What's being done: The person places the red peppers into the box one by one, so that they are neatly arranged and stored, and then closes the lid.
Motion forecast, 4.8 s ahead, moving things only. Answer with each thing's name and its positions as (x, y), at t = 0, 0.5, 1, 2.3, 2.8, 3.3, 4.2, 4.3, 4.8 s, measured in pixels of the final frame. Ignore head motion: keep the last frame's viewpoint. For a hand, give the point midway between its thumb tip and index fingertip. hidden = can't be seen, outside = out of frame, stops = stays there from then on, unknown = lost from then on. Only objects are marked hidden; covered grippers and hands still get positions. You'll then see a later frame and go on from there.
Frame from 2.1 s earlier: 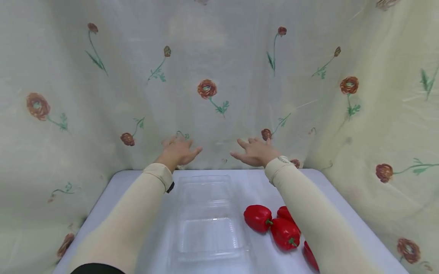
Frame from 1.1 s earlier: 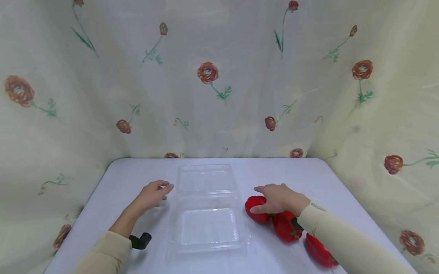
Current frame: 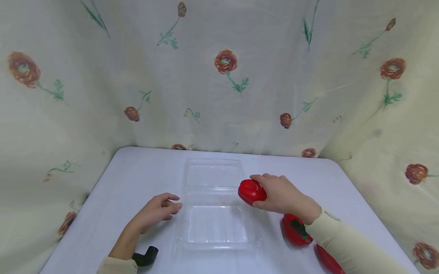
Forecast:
red bell pepper: (252, 193) (221, 202) (203, 209) stops
red bell pepper: (305, 212) (305, 212) (305, 212) (305, 212) (305, 212) (305, 212) (303, 200) (299, 196) (269, 194)
right hand: (256, 190) (228, 198) (211, 205) (232, 192) (287, 186) (304, 203) (303, 196) (299, 193) (272, 191)

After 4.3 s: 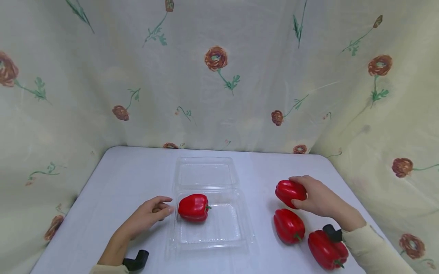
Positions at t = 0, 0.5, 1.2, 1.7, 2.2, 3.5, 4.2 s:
red bell pepper: (291, 193) (261, 192) (234, 199) (228, 205) (224, 208) stops
right hand: (291, 190) (263, 188) (239, 196) (232, 201) (228, 204) (241, 194) (278, 202)

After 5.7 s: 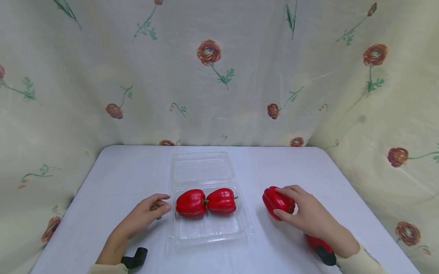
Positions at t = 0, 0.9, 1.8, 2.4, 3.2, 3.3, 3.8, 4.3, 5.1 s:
red bell pepper: (279, 203) (214, 208) (198, 223) (194, 228) stops
red bell pepper: (319, 243) (319, 243) (319, 243) (319, 243) (319, 243) (319, 243) (319, 243) (319, 243) (331, 242)
right hand: (276, 198) (217, 207) (206, 222) (201, 225) (236, 210) (246, 207) (292, 208) (313, 220) (322, 232)

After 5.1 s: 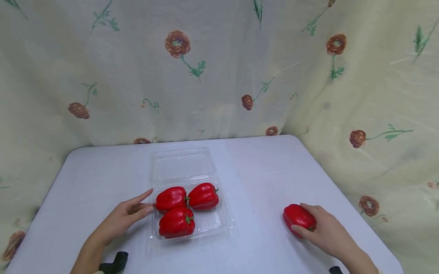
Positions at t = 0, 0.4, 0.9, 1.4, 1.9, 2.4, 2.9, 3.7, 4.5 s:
red bell pepper: (300, 220) (298, 217) (278, 200) (237, 200) (212, 213) (208, 214) (208, 216) stops
right hand: (296, 213) (294, 209) (276, 196) (239, 198) (216, 209) (213, 208) (214, 209) (213, 215) (214, 210)

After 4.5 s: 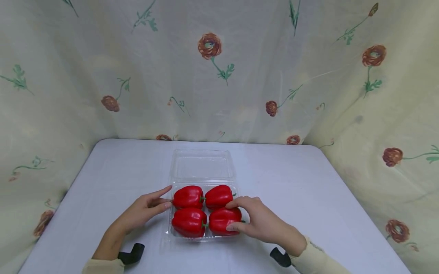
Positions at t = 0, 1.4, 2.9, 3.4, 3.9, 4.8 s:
clear plastic clamshell box: (204, 196) (204, 196) (209, 199) (209, 210) stops
left hand: (181, 191) (180, 161) (172, 157) (175, 188) (177, 205) (176, 218)
right hand: (231, 213) (240, 162) (257, 162) (258, 193) (253, 225) (249, 232)

